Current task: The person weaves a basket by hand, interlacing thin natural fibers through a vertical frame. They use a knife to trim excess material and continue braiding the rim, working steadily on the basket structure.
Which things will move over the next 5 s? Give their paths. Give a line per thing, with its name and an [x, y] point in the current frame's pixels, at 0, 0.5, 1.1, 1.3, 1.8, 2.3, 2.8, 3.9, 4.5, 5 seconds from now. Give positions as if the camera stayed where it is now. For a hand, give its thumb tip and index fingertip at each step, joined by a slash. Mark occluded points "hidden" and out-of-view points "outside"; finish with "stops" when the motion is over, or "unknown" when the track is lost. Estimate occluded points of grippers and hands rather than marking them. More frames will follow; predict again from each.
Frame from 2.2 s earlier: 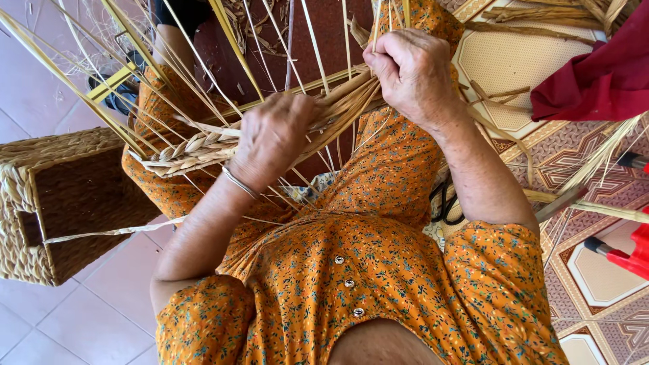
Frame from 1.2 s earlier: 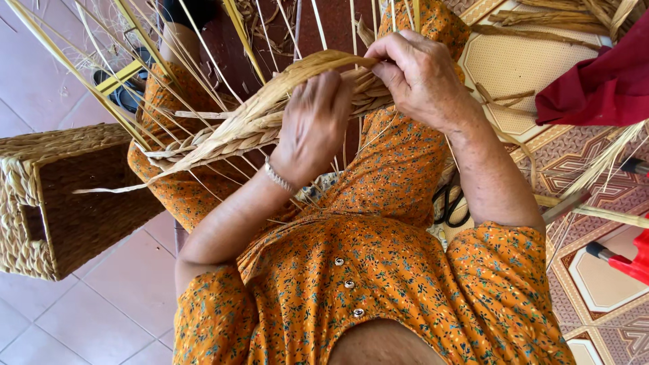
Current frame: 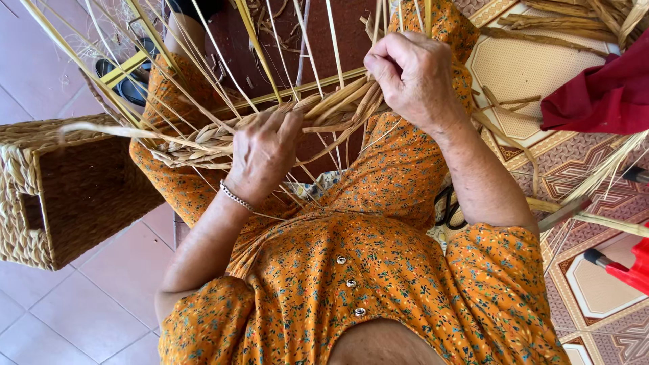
left hand: [300, 119]/[295, 116] [241, 124]/[222, 94] [268, 91]/[264, 78] [328, 112]/[335, 88] [272, 67]/[302, 81] [314, 103]/[311, 68] [320, 104]/[322, 87] [254, 149]/[225, 106] [307, 121]/[304, 122] [286, 159]/[276, 131]
right hand: [367, 53]/[375, 62] [367, 48]/[366, 37] [351, 82]/[355, 67] [361, 72]/[367, 61] [356, 68]/[359, 54] [342, 85]/[347, 80] [345, 67]/[355, 66] [350, 63]/[358, 62] [352, 57]/[362, 57] [342, 52]/[331, 53]

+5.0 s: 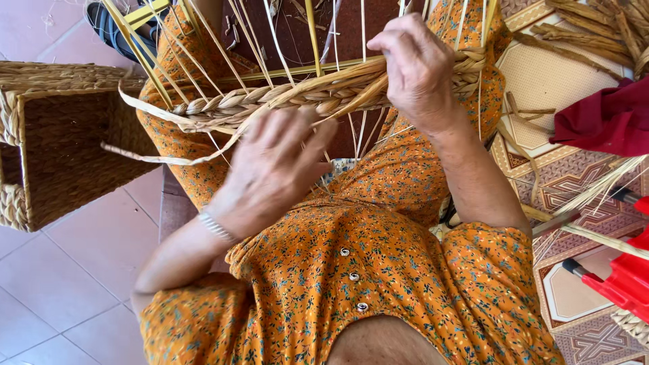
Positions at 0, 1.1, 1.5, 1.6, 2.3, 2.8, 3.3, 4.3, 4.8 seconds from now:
partly woven basket on a frame with upright spokes: [324, 96] [321, 94] [319, 94] [322, 94] [325, 85] [324, 91] [324, 94] [324, 94] [339, 100]
left hand: [308, 145]/[305, 113] [285, 54]/[330, 61] [308, 85]/[282, 27] [299, 79]/[281, 48] [287, 137]/[275, 105] [262, 67]/[249, 57] [344, 33]/[328, 22] [273, 99]/[270, 97] [209, 102]/[203, 105]
right hand: [383, 35]/[374, 35] [371, 46]/[372, 40] [362, 68]/[362, 72] [358, 68]/[362, 70] [368, 39]/[370, 28] [347, 73]/[350, 65] [356, 65]/[360, 56] [332, 65]/[343, 66] [386, 64]/[389, 59]

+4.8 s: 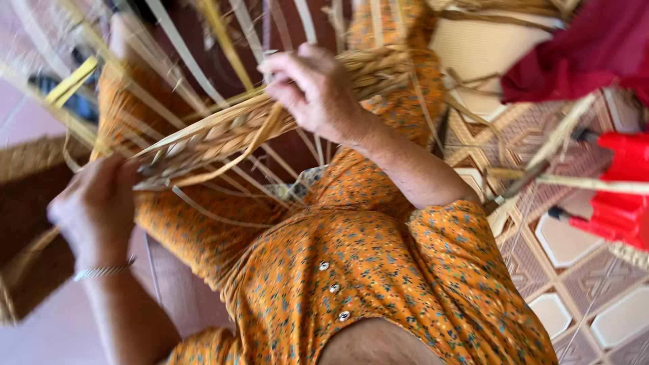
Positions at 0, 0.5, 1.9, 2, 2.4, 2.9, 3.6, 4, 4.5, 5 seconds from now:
long dried fiber strand: hidden hidden outside outside [120, 187] [137, 166] hidden hidden hidden hidden
left hand: [127, 166]/[122, 171] [29, 201]/[24, 194] [55, 221]/[27, 212] [43, 221]/[7, 211] [238, 112]/[221, 109] [246, 129]/[232, 113] [89, 192]/[28, 175] [216, 78]/[205, 45] [213, 104]/[202, 110] [145, 155]/[160, 163]

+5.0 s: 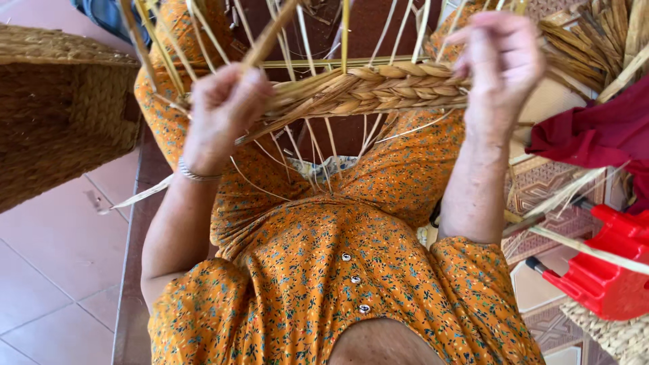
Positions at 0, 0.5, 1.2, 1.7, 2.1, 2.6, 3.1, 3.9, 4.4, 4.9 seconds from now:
partly woven basket on a frame with upright spokes: [340, 91] [360, 96] [335, 92] [345, 89] [343, 90] [347, 83] [348, 83] [351, 85] [346, 84] [346, 91]
left hand: [251, 71]/[256, 85] [220, 80]/[236, 99] [146, 80]/[164, 87] [234, 143]/[214, 136] [221, 79]/[224, 66] [312, 34]/[310, 34] [271, 61]/[281, 39] [274, 85]/[266, 79] [276, 106]/[273, 97] [303, 81]/[304, 54]
right hand: [469, 31]/[470, 28] [469, 62]/[489, 45] [400, 67]/[403, 66] [343, 76]/[339, 62] [345, 74]/[342, 60] [353, 59]/[349, 48] [339, 52]/[340, 53] [332, 42]/[343, 47] [317, 52]/[311, 42] [325, 68]/[328, 58]

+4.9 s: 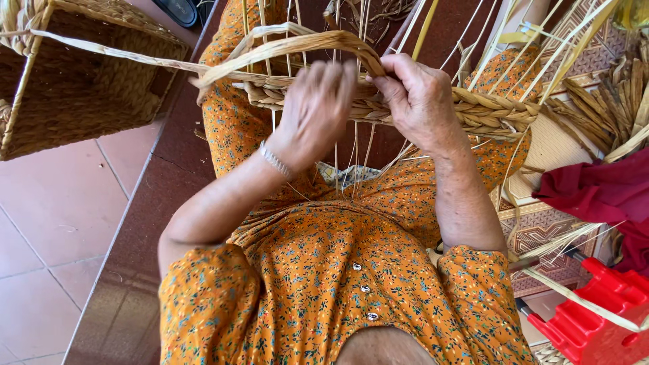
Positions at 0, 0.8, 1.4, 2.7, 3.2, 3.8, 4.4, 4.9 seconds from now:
partly woven basket on a frame with upright spokes: [390, 101] [398, 103] [397, 103] [407, 107] [396, 108] [394, 108] [378, 107] [382, 105]
left hand: [349, 85]/[356, 59] [335, 111]/[341, 69] [314, 101]/[305, 86] [336, 86]/[343, 72] [270, 45]/[300, 67] [286, 101]/[282, 97] [279, 108]/[279, 97] [302, 97]/[311, 77]
right hand: [374, 76]/[379, 67] [365, 76]/[364, 72] [360, 69]/[365, 70] [357, 80]/[361, 74] [353, 66]/[352, 61] [351, 65]/[358, 74] [332, 91]/[324, 72] [336, 75]/[340, 69]

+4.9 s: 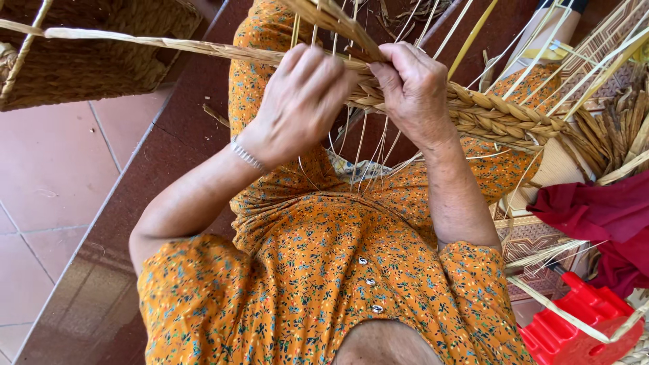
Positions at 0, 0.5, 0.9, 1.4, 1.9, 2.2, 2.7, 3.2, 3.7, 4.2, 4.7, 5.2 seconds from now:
left hand: [336, 80]/[351, 60] [307, 20]/[326, 35] [313, 81]/[302, 30] [305, 67]/[292, 55] [304, 74]/[285, 72] [301, 114]/[290, 86] [306, 71]/[311, 54] [307, 21]/[325, 40] [305, 56]/[288, 25] [304, 99]/[291, 84] [296, 65]/[301, 46] outside/[300, 18]
right hand: [371, 62]/[376, 55] [373, 49]/[376, 42] [354, 66]/[353, 66] [355, 61]/[357, 54] [366, 40]/[372, 46] [357, 35]/[363, 29] [341, 60]/[345, 54] [354, 51]/[350, 46] [340, 57]/[341, 59] [337, 38]/[332, 33] [328, 61]/[331, 54] [346, 49]/[345, 46]

